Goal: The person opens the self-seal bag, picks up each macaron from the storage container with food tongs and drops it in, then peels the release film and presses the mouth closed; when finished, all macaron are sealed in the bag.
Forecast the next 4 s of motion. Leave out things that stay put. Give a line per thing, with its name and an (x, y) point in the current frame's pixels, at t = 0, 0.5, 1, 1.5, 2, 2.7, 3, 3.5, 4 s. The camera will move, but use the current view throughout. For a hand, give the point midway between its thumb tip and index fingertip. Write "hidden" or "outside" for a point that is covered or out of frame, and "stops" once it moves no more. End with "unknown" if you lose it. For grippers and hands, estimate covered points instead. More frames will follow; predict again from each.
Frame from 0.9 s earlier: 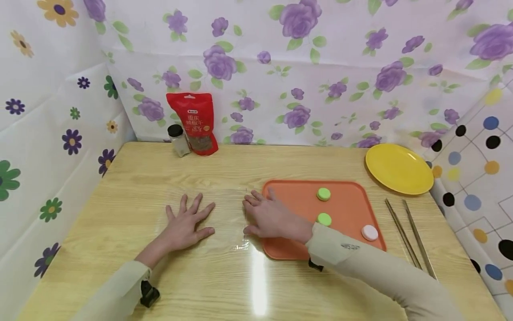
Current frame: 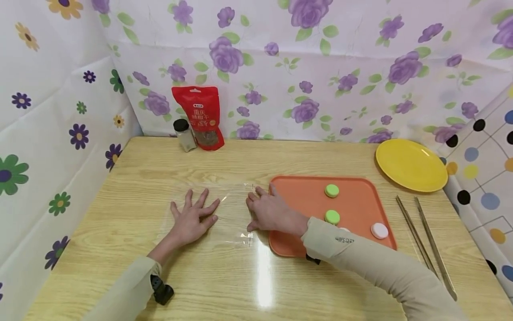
metal food tongs: (425, 243) (425, 243) (425, 243) (425, 243) (431, 242) (394, 216) (386, 210) (382, 206) (363, 205)
green macaron: (332, 190) (332, 190) (332, 190) (332, 190) (332, 190) (332, 190) (332, 190) (332, 191) (311, 193)
left hand: (216, 207) (214, 206) (205, 205) stops
right hand: (244, 214) (245, 214) (244, 214) (368, 201) (419, 232) (380, 210) (371, 206) (366, 202) (349, 201)

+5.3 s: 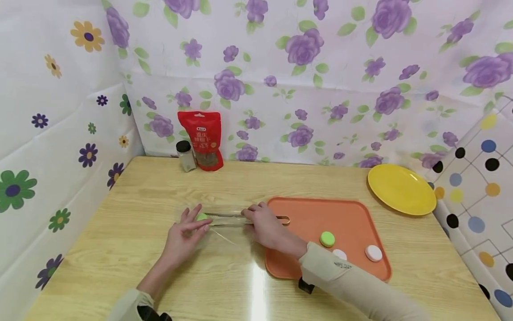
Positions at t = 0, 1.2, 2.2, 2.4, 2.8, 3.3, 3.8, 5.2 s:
clear plastic self-seal bag: (213, 229) (220, 229) (224, 231) (224, 231) (223, 231) (224, 230) (223, 229) (219, 226)
metal food tongs: (244, 219) (309, 217) (449, 267) (449, 268) (446, 266) (445, 268) (398, 250) (244, 219)
pale pink macaron: (374, 253) (374, 253) (374, 253) (374, 253) (377, 249) (375, 249) (337, 236) hidden
right hand: (241, 218) (299, 216) (429, 260) (431, 263) (428, 261) (425, 261) (382, 245) (243, 221)

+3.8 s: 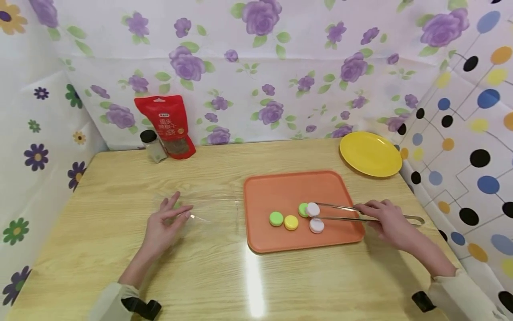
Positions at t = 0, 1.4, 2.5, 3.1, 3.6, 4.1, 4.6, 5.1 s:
metal food tongs: (366, 215) (221, 204) (214, 207) (267, 200) (360, 208) (373, 227) (367, 228) (366, 230)
right hand: (354, 212) (219, 207) (212, 208) (259, 199) (346, 207) (361, 224) (354, 226) (353, 227)

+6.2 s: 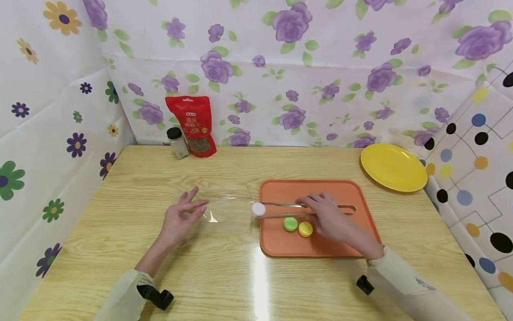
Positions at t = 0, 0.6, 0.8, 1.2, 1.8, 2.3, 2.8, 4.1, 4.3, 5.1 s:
metal food tongs: (307, 210) (254, 205) (247, 206) (238, 210) (240, 209) (288, 203) (358, 214) (372, 227) (369, 225) (291, 206)
pale pink macaron: (258, 210) (210, 218) (202, 224) (197, 230) stops
green macaron: (320, 217) (320, 217) (320, 217) (320, 217) (320, 217) (320, 217) (320, 217) (320, 218) (317, 216) (243, 208)
right hand: (297, 209) (249, 205) (241, 208) (234, 210) (237, 209) (280, 201) (343, 211) (358, 223) (355, 221) (281, 205)

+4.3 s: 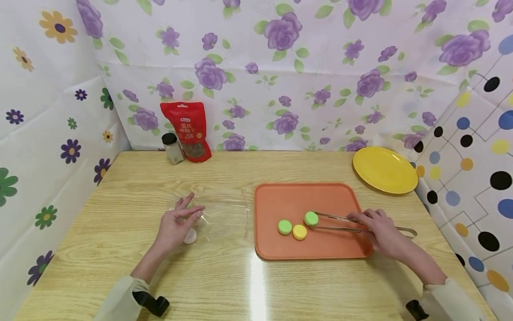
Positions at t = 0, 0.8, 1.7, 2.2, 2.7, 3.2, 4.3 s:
metal food tongs: (362, 226) (285, 209) (238, 210) (235, 209) (289, 207) (348, 232) (319, 222)
green macaron: (311, 218) (238, 212) (199, 218) hidden hidden hidden hidden
yellow macaron: (300, 232) (300, 232) (300, 232) (300, 232) (300, 232) (300, 232) (269, 217)
right hand: (348, 222) (275, 208) (232, 209) (230, 208) (281, 206) (335, 228) (309, 220)

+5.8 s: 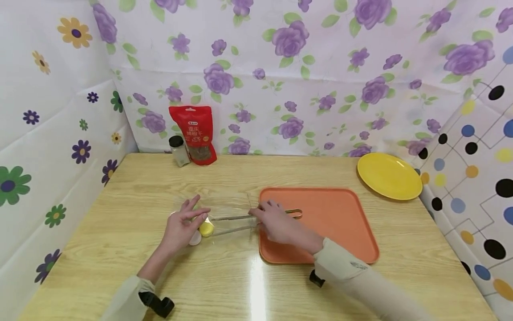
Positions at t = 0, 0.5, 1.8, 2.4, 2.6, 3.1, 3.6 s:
metal food tongs: (256, 220) (314, 223) (324, 230) (271, 213) (262, 213) (255, 214) (261, 212)
green macaron: (289, 230) (289, 230) (275, 225) (228, 215) (218, 214) (212, 216) (214, 216)
right hand: (251, 219) (304, 221) (312, 227) (264, 213) (255, 212) (248, 212) (255, 211)

